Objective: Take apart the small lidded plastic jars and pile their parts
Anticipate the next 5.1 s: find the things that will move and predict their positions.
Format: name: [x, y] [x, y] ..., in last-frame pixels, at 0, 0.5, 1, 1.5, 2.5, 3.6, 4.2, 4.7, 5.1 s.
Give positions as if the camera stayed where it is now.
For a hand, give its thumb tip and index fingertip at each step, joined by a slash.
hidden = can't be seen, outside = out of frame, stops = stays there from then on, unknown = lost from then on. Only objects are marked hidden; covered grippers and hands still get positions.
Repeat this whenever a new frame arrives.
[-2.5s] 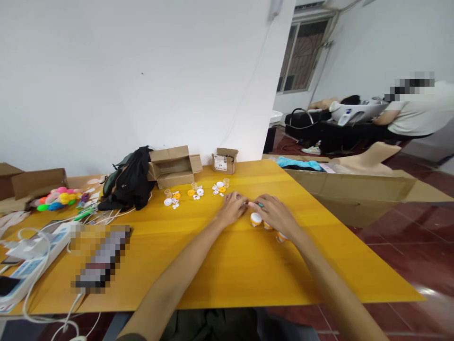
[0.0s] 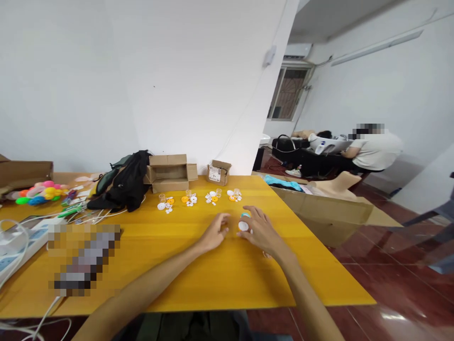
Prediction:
orange jar lid: [243, 227] [201, 226] [202, 227] [202, 226] [203, 227] [203, 226] [203, 225] [205, 223] [211, 216]
white round lid disc: [243, 225] [200, 225] hidden hidden hidden hidden hidden hidden hidden
left hand: [228, 231]/[231, 217] [203, 234]/[202, 228] [202, 233]/[201, 228] [203, 232]/[199, 228] [202, 230]/[200, 229] [200, 226]/[200, 225] [203, 231]/[202, 225] [200, 226]/[202, 225] [197, 231]/[197, 224]
right hand: [238, 231]/[238, 225] [194, 229]/[200, 233] [196, 228]/[201, 233] [198, 228]/[200, 226] [199, 229]/[200, 226] [198, 232]/[200, 224] [199, 230]/[200, 223] [201, 227]/[201, 220] [208, 219]/[207, 213]

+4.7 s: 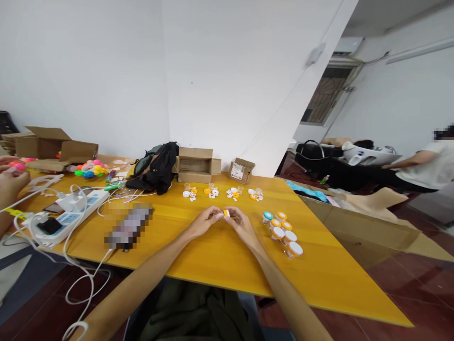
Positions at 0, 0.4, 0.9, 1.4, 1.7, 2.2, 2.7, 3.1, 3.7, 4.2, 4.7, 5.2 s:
clear plastic jar body: [219, 215] [216, 213] [208, 209] [200, 201] [192, 198] [186, 200] [181, 201] [177, 202] stops
small white jar insert: hidden [227, 209] [227, 209] [226, 208] [226, 208] [223, 210] [219, 214] [218, 215] [216, 217] [216, 217] [211, 212] [201, 215]
left hand: [223, 215]/[223, 215] [218, 221]/[218, 214] [208, 216]/[212, 208] [201, 205]/[203, 199] [193, 199]/[196, 195] [176, 205]/[178, 202] [177, 207]/[179, 199] [211, 210]/[214, 211] [220, 219]/[221, 222] [220, 220]/[219, 223] [214, 215]/[214, 213] [206, 218]/[205, 216]
right hand: [224, 216]/[223, 211] [231, 210]/[229, 206] [226, 214]/[227, 208] [227, 214]/[227, 208] [227, 213]/[227, 208] [224, 216]/[224, 211] [220, 219]/[220, 214] [220, 219]/[221, 214] [219, 221]/[218, 218] [218, 222]/[214, 217] [220, 220]/[218, 214] [222, 219]/[225, 216]

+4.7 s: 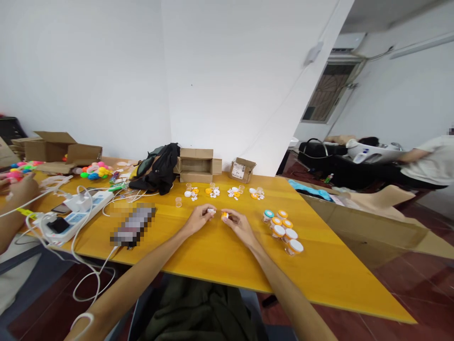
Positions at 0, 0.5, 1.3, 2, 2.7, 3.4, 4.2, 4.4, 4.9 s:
small white jar insert: [212, 211] [203, 214] [205, 214] stops
left hand: [215, 214]/[215, 212] [207, 217]/[207, 215] [208, 215]/[207, 212] [209, 216]/[207, 212] [209, 217]/[208, 213] [204, 212]/[207, 215] [210, 219]/[208, 216] [210, 219]/[208, 216] [200, 212]/[203, 212]
right hand: [221, 219]/[219, 213] [223, 218]/[226, 215] [206, 215]/[209, 216] [207, 214]/[208, 217] [209, 211]/[209, 222] stops

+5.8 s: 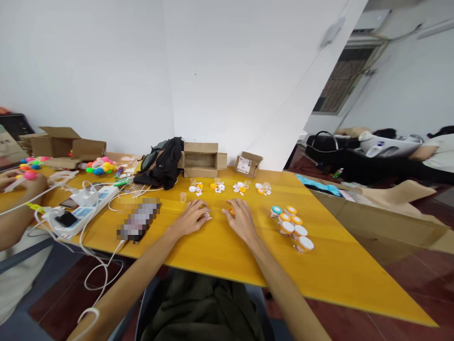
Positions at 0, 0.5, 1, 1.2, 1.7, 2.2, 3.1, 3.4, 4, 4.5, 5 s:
orange jar lid: [231, 212] [223, 214] [214, 214] [212, 212] [212, 212] [213, 212] [222, 210] [222, 210] hidden hidden hidden
right hand: [224, 211]/[222, 205] [219, 218]/[215, 211] [208, 217]/[212, 213] [210, 214]/[212, 214] [210, 215]/[211, 210] [212, 216]/[211, 211] [222, 213]/[220, 208] [222, 214]/[220, 211] [213, 216]/[212, 218] stops

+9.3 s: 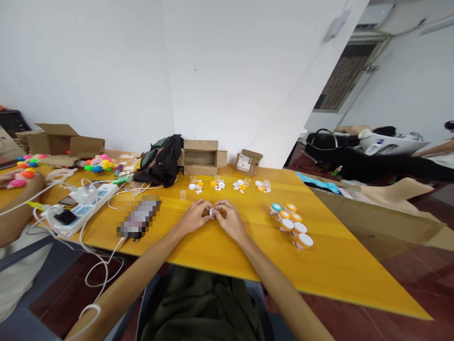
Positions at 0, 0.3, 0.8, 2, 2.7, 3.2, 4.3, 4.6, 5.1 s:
left hand: [213, 216]/[213, 215] [213, 216]/[214, 214] [210, 214]/[212, 209] [213, 213]/[211, 207] [215, 216]/[211, 206] [213, 214]/[212, 208] [210, 207]/[210, 210] stops

